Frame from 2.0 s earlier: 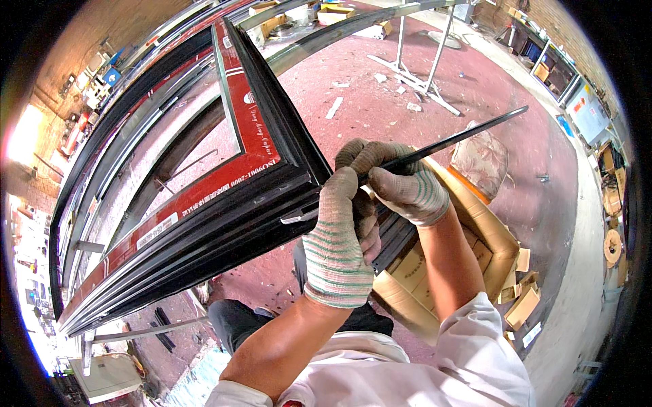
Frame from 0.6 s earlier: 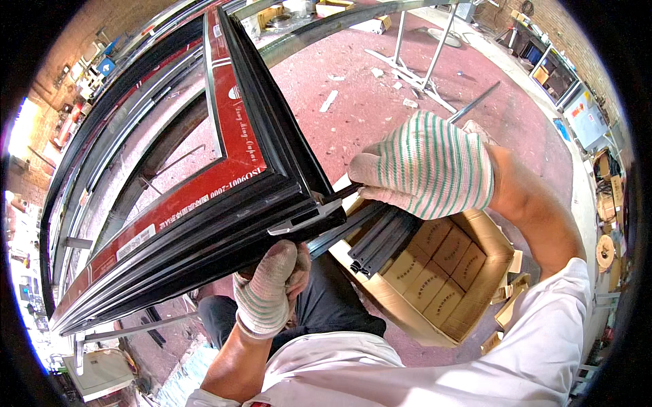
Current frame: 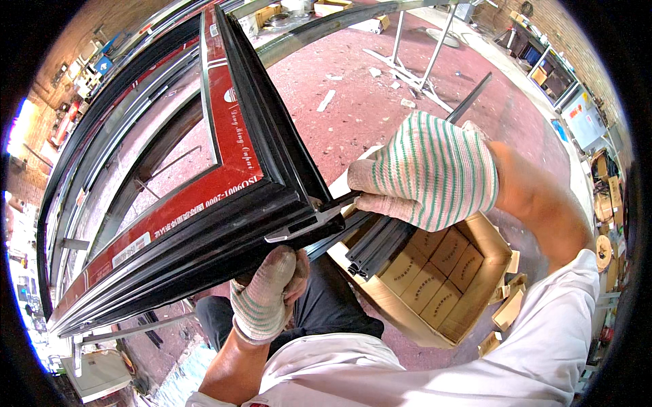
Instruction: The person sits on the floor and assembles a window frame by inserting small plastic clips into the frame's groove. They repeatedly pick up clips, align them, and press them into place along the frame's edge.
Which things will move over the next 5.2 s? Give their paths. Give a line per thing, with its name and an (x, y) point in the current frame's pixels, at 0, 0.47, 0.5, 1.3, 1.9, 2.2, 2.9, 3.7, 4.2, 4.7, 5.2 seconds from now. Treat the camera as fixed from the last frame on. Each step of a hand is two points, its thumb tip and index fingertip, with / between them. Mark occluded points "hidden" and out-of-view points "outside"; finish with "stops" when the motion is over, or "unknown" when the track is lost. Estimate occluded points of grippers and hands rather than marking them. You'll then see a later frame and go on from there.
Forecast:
long thin black strip: (413, 158) (405, 154) (407, 155) (409, 162) (409, 163) (406, 160) (401, 165) (413, 173) (369, 194) (336, 196) (286, 213)
curved silver slider: (297, 228) (297, 228) (297, 228) (297, 228) (297, 228) (297, 228) (297, 228) (285, 236) (224, 261) (156, 289) (137, 298)
left hand: (283, 253)/(302, 251) (274, 246)/(289, 265) (276, 247)/(289, 265) (283, 248)/(291, 273) (281, 247)/(296, 262) (282, 249)/(294, 268) (282, 253)/(292, 274) (276, 251)/(294, 257) (279, 252)/(294, 262) (274, 251)/(289, 268) (299, 250)/(314, 261)
right hand: (366, 205)/(376, 183) (354, 201)/(353, 183) (355, 202)/(351, 184) (353, 209)/(359, 196) (351, 212)/(357, 193) (353, 213)/(344, 193) (348, 218)/(354, 198) (359, 219)/(362, 203) (346, 221)/(351, 199) (383, 198)/(398, 182) (424, 186)/(440, 170)

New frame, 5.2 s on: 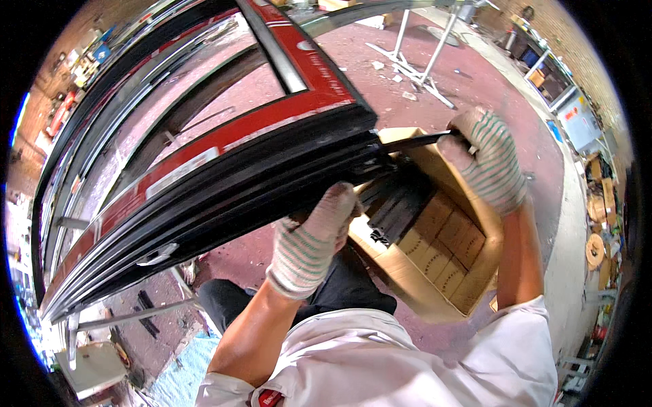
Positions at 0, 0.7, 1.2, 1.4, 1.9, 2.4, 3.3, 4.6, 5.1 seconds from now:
long thin black strip: (321, 168) (242, 203) hidden hidden hidden hidden hidden hidden hidden
curved silver slider: (157, 254) (95, 287) stops
flat grey metal latch piece: hidden hidden (267, 304) (261, 312) (260, 316) (255, 314) (240, 315) (260, 310) (263, 313)
small perforated silver clip: hidden hidden (256, 288) (250, 297) (249, 303) (253, 292) (252, 318) (262, 299) (261, 305)
left hand: (345, 193)/(356, 207) (344, 203)/(359, 209) (238, 275)/(255, 262) (228, 284)/(244, 261) (225, 292)/(247, 263) (220, 292)/(242, 264) (214, 300)/(226, 275) (243, 309)/(260, 309) (246, 314)/(261, 312)
right hand: (447, 143)/(458, 132) (417, 123)/(407, 113) (343, 277)/(350, 248) (294, 314)/(286, 298) (273, 301)/(250, 290) (262, 298)/(252, 290) (259, 322)/(249, 313) (268, 301)/(267, 294) (265, 306)/(267, 299)

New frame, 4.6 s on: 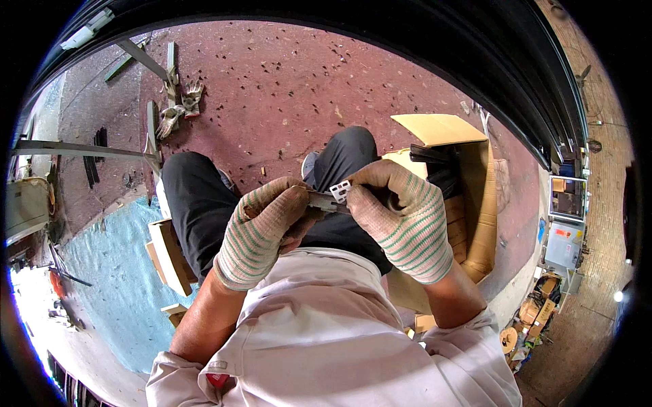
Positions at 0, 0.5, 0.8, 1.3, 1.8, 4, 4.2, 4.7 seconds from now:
flat grey metal latch piece: (322, 202) (323, 209) (333, 217) (345, 236) (345, 233) stops
small perforated silver clip: (340, 190) (336, 197) (335, 198) (344, 234) (341, 226) (327, 219) stops
left hand: (299, 190)/(317, 201) (300, 199)/(315, 207) (306, 205)/(320, 212) (317, 217)/(328, 220) (319, 213)/(329, 223) (312, 201)/(326, 222) (313, 205)/(326, 223) (312, 208)/(325, 227)
right hand: (350, 197)/(351, 187) (345, 201)/(347, 194) (347, 200)/(346, 191) (353, 228)/(354, 216) (344, 217)/(347, 203) (332, 204)/(330, 189) stops

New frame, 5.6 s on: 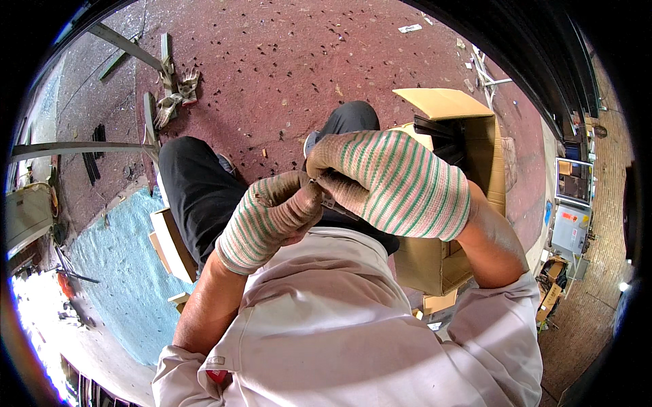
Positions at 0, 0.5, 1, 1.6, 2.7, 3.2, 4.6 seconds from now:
flat grey metal latch piece: (336, 206) (314, 185) (313, 180) (319, 178) (421, 152) (566, 141) (573, 129)
small perforated silver clip: (318, 185) (309, 181) (307, 178) (311, 177) (419, 150) (570, 141) (576, 131)
left hand: (313, 189)/(324, 202) (307, 186)/(320, 187) (313, 185)/(320, 183) (292, 174)/(314, 182) (322, 161)/(329, 206) (308, 163)/(309, 196) (304, 164)/(306, 190)
right hand: (329, 186)/(325, 175) (335, 176)/(337, 163) (327, 183)/(336, 174) (343, 192)/(332, 149) (392, 163)/(400, 149) (552, 148)/(556, 143) (560, 137)/(568, 125)

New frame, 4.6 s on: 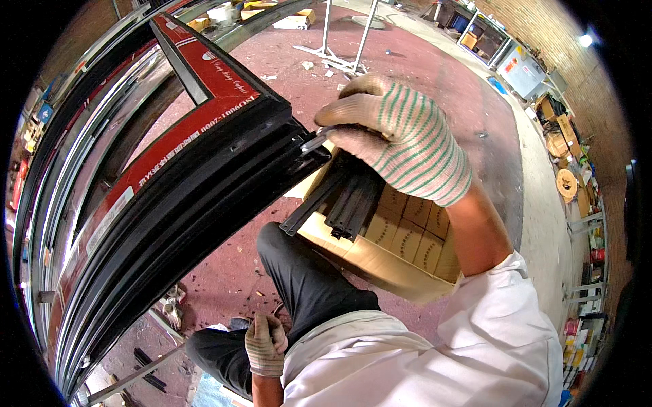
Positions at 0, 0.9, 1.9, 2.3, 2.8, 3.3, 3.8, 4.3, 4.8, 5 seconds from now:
black window frame with red tape: (127, 239) (127, 239) (127, 239) (127, 239) (127, 239) (127, 239) (71, 325) (74, 293) (101, 284) (102, 287)
flat grey metal latch piece: (316, 141) (281, 169) (265, 181) (239, 199) (164, 265) stops
small perforated silver clip: (314, 142) (276, 172) (255, 188) (227, 209) (157, 274) (157, 274) hidden hidden hidden hidden
left hand: (258, 313)/(274, 325) (258, 314)/(276, 325) (256, 320)/(273, 329) (259, 318)/(276, 328) (259, 317)/(278, 324) (237, 331)/(257, 334) (233, 335)/(252, 338) (234, 338)/(251, 341) (180, 338)/(200, 340) (148, 329)/(169, 330)
right hand: (339, 141)/(331, 120) (307, 155)/(314, 114) (306, 188)/(316, 148) (292, 210)/(285, 171) (230, 354)/(193, 351) (168, 378)/(139, 369) (76, 334)/(54, 287) (98, 204)/(99, 149) (132, 159)/(127, 101) (120, 195)/(78, 158)

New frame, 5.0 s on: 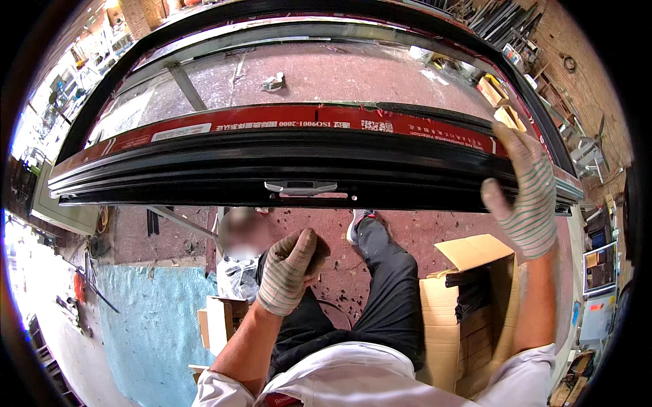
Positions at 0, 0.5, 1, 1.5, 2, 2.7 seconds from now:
black window frame with red tape: (306, 155) (306, 155) (273, 147) (284, 146) (300, 142) (320, 149)
left hand: (309, 234)/(322, 254) (343, 272)/(352, 290) (323, 252)/(334, 272) (323, 234)/(338, 252) (334, 204)/(349, 202) (249, 233)/(261, 232)
right hand: (487, 180)/(499, 126) (279, 185)/(258, 115) (282, 185)/(248, 114) (292, 183)/(247, 127) (382, 151)/(363, 99) (365, 224)/(365, 211)

